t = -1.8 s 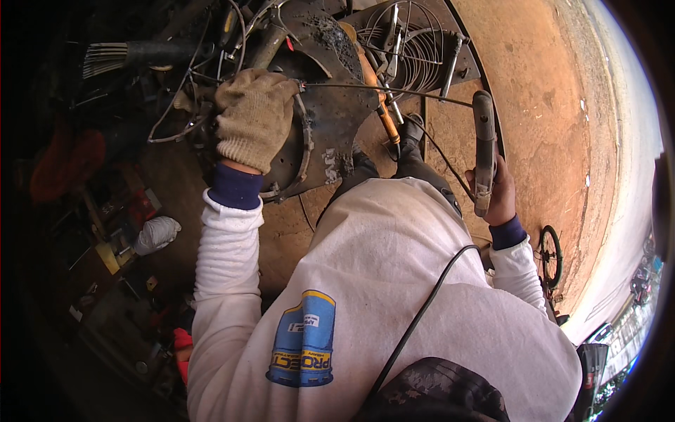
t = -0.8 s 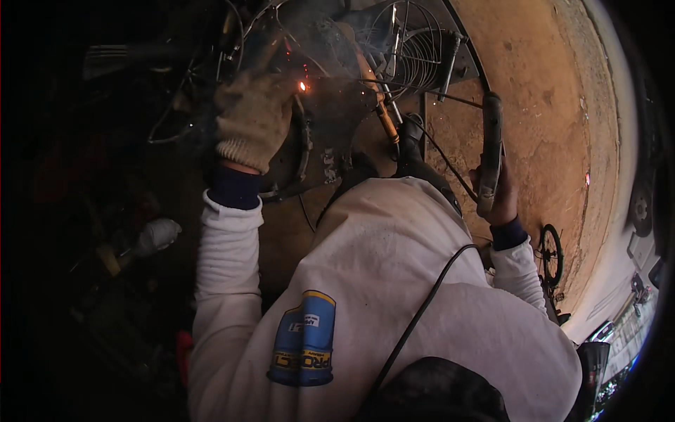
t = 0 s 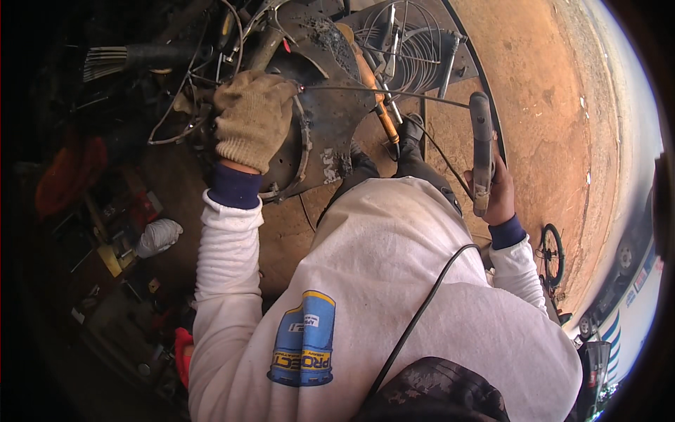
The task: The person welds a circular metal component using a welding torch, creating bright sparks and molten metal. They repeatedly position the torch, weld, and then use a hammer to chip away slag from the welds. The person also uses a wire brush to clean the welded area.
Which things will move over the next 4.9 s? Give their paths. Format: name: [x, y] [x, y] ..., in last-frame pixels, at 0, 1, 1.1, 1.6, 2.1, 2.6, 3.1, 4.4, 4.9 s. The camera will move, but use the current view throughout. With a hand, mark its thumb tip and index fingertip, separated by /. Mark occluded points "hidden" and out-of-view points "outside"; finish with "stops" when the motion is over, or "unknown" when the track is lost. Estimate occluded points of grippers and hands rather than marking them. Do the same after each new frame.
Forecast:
welding electrode holder: [481, 152] [477, 154] [477, 154] [557, 106] hidden hidden hidden hidden hidden
metal-handled hammer: [449, 65] [449, 65] [449, 65] [449, 65] [449, 65] [449, 65] [449, 65] [453, 63] [466, 113]
left hand: [284, 96]/[289, 88] [280, 95]/[277, 82] [281, 96]/[278, 83] [278, 96]/[281, 81] [239, 133]/[233, 118] [251, 161]/[244, 152] [260, 149]/[255, 138] [256, 155]/[252, 141] [261, 152]/[258, 138]
right hand: [464, 177]/[475, 157] [461, 177]/[472, 159] [463, 176]/[473, 160] [535, 135]/[535, 103] unknown

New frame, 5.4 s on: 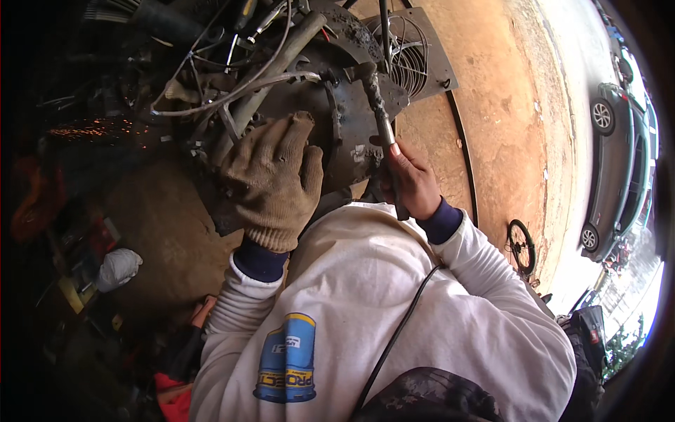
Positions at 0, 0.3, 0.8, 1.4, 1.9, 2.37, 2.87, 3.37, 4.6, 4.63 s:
metal-handled hammer: [382, 122] [380, 123] [390, 122] [378, 124] [390, 121] [391, 116] [382, 121] [372, 128] [421, 62] [419, 63]
left hand: [313, 148]/[306, 119] [313, 151]/[308, 118] [313, 151]/[307, 119] [314, 152]/[307, 121] [312, 151]/[306, 122] [312, 150]/[307, 121] [313, 150]/[308, 121] [311, 153]/[304, 123] [257, 137]/[226, 125] [256, 135]/[226, 124]
right hand: [392, 143]/[371, 145] [390, 146]/[368, 155] [397, 143]/[372, 146] [391, 147]/[372, 159] [398, 143]/[376, 155] [398, 139]/[376, 149] [393, 143]/[373, 155] [384, 146]/[368, 160] [417, 75]/[419, 71] [416, 76]/[419, 71]

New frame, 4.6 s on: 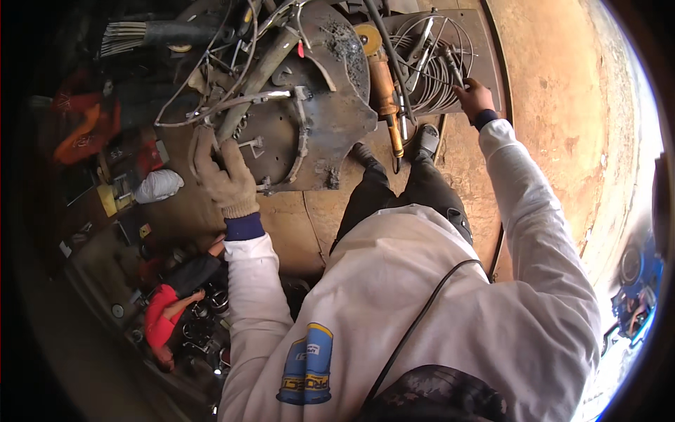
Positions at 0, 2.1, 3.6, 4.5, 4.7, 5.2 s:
welding electrode holder: hidden [542, 197] [471, 185] [472, 186] [468, 184] [464, 185]
metal-handled hammer: [456, 73] [440, 92] stops
left hand: [229, 143]/[209, 132] [237, 136]/[224, 128] stops
right hand: [452, 86]/[460, 81] [490, 219]/[504, 178] [449, 213]/[458, 191] [450, 216]/[464, 183] [447, 214]/[460, 182] [444, 211]/[453, 193]

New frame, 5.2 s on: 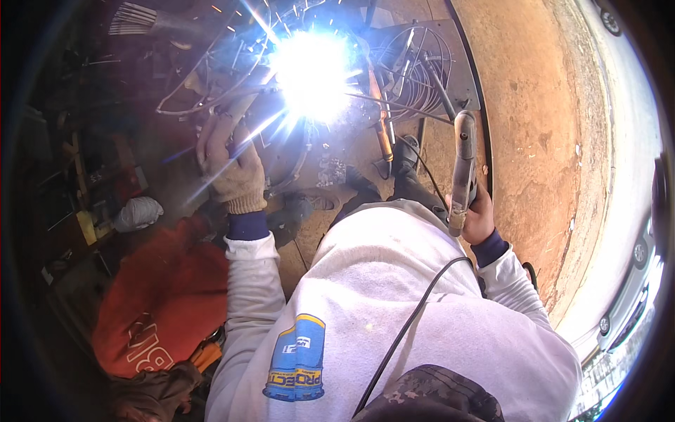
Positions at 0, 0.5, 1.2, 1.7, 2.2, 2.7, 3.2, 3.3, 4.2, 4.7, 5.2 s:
right hand: [446, 197]/[453, 180] [451, 196]/[459, 175] [445, 195]/[450, 178] [451, 194]/[455, 175] [446, 198]/[449, 173] [440, 192]/[446, 178] [449, 195]/[456, 169] [448, 197]/[454, 167] [441, 196]/[443, 170] [446, 195]/[451, 178] [441, 198]/[447, 173]

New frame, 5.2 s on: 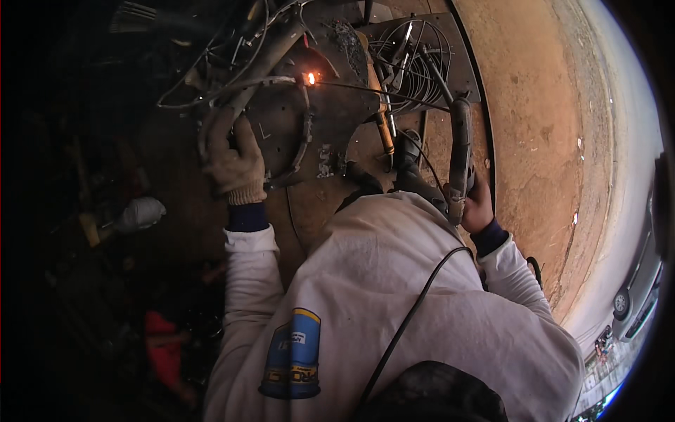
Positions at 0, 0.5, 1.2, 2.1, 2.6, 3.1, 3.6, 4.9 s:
welding electrode holder: [459, 160] [455, 159] [458, 157] [503, 153] [546, 153] [560, 152] [520, 159] [420, 254]
left hand: [242, 120]/[231, 111] [243, 121]/[230, 112] [247, 118]/[236, 109] [246, 116]/[236, 108] [249, 115]/[237, 110] [250, 116]/[239, 112] [250, 116]/[241, 110] [224, 161]/[209, 149]
right hand: [446, 189]/[450, 164] [444, 187]/[446, 162] [445, 185]/[450, 168] [473, 179]/[481, 163] [511, 170]/[514, 150] [526, 161]/[531, 144] [488, 181]/[496, 164] [403, 247]/[420, 240]

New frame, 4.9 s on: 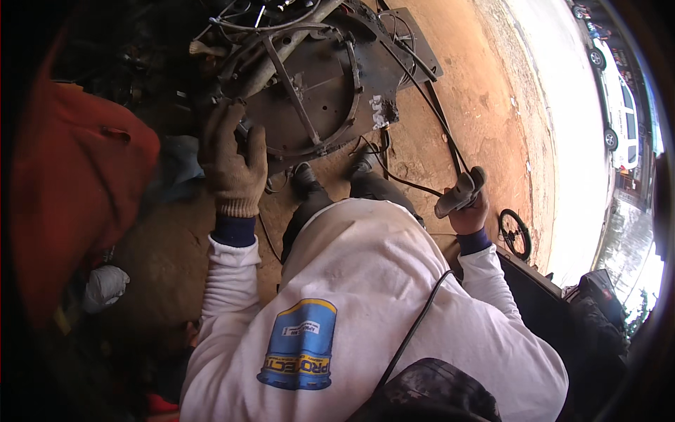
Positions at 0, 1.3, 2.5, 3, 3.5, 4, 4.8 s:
welding electrode holder: [461, 192] [438, 185] [466, 175] [465, 175] [461, 175] [459, 171] [464, 179]
left hand: [256, 125]/[240, 107] [269, 131]/[264, 121] outside outside outside outside [203, 21]/outside
right hand: [444, 192]/[455, 181] [425, 189]/[438, 180] [452, 187]/[462, 178] [452, 188]/[463, 174] [450, 188]/[460, 178] [449, 186]/[458, 176] [451, 192]/[460, 182]

